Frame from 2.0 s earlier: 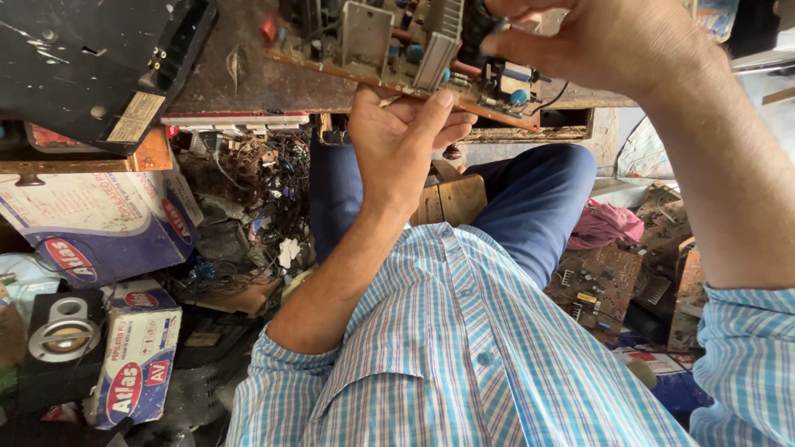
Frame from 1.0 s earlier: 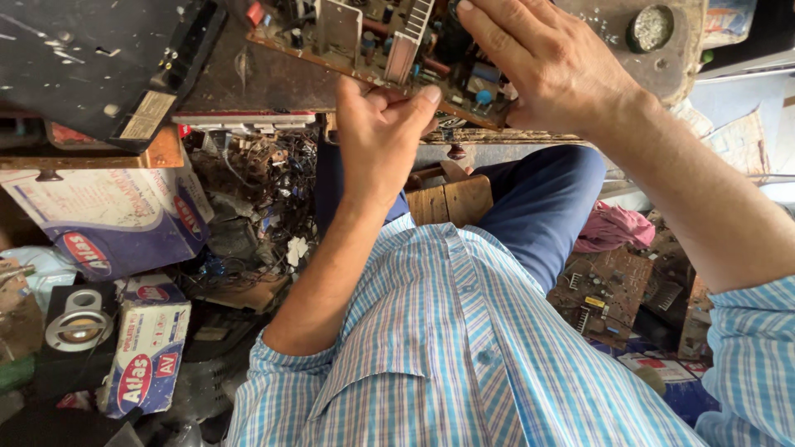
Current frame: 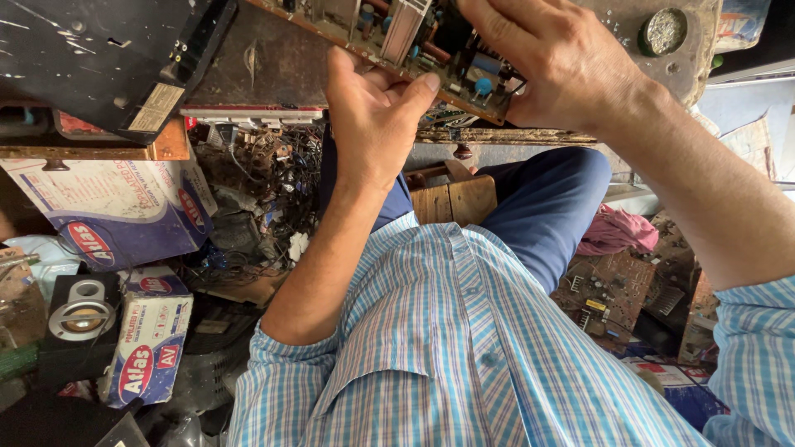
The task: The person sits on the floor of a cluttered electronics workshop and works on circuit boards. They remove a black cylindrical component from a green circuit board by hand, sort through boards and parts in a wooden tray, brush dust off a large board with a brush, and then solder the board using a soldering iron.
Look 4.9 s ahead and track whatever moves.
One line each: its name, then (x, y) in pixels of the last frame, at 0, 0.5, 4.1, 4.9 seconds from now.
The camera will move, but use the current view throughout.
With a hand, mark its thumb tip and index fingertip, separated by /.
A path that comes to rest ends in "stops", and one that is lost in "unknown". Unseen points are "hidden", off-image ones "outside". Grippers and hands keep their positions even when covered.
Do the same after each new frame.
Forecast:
large green circuit board: (391, 27) (388, 26) (423, 69) (418, 74)
left hand: (431, 76)/(385, 37) (420, 74)/(380, 34) outside/(238, 16) (237, 18)/(253, 27)

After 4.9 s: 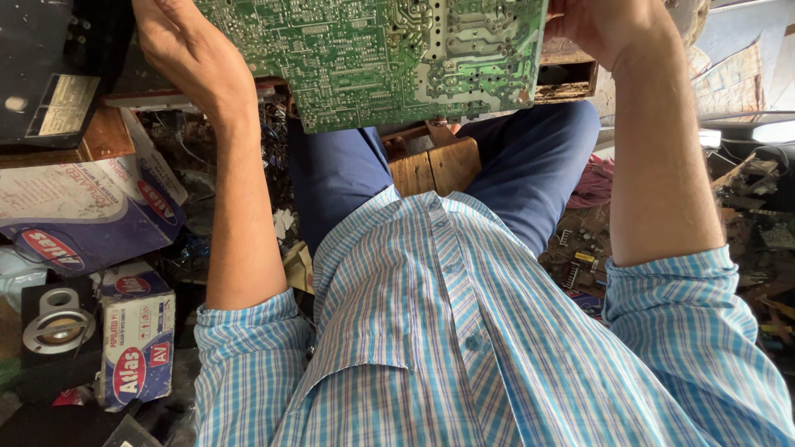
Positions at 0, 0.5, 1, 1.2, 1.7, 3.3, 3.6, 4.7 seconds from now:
left hand: outside outside/(179, 3) (88, 1)/outside (104, 7)/(144, 1) (99, 9)/(140, 6) outside outside outside

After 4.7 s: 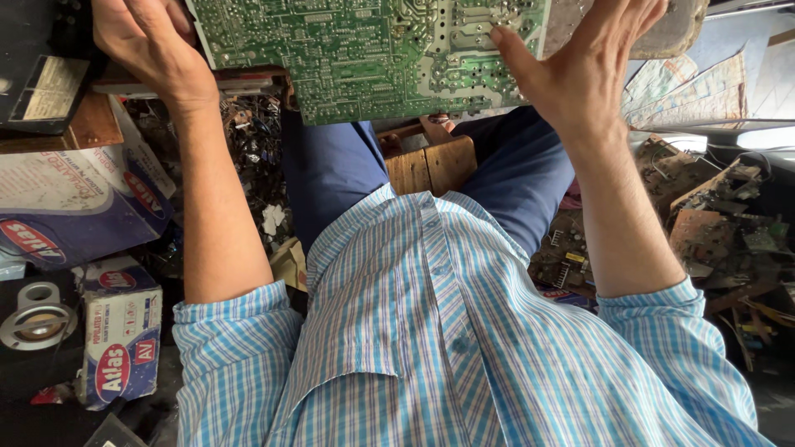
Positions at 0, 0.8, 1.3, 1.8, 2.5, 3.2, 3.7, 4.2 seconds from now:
wooden drawer of parts: (563, 82) (563, 82) (443, 112) (438, 154) (439, 145) stops
yellow toothbrush: hidden hidden hidden (462, 132) (483, 170) (533, 76) (500, 82) (497, 78)
right hand: (516, 56)/outside (531, 132)/(535, 124) (466, 155)/(485, 151) (513, 178)/(513, 173) (492, 162)/(496, 150) (537, 113)/(548, 89) (506, 125)/(510, 100) (494, 127)/(503, 102)

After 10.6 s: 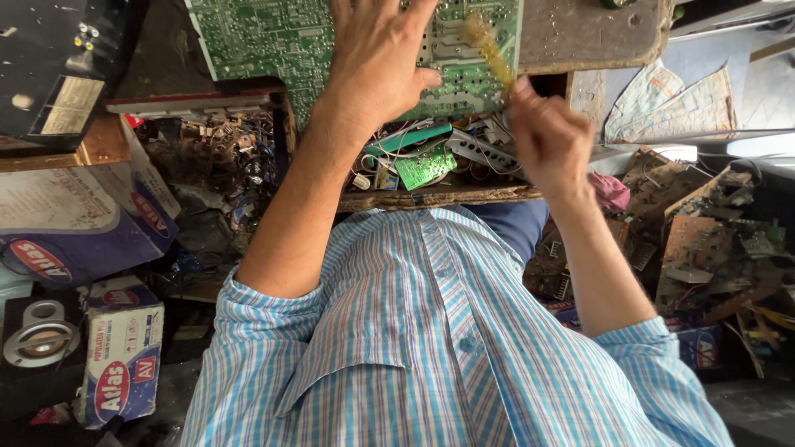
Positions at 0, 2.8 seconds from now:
left hand: (440, 77)/outside (423, 85)/outside
right hand: (519, 106)/(513, 85) outside

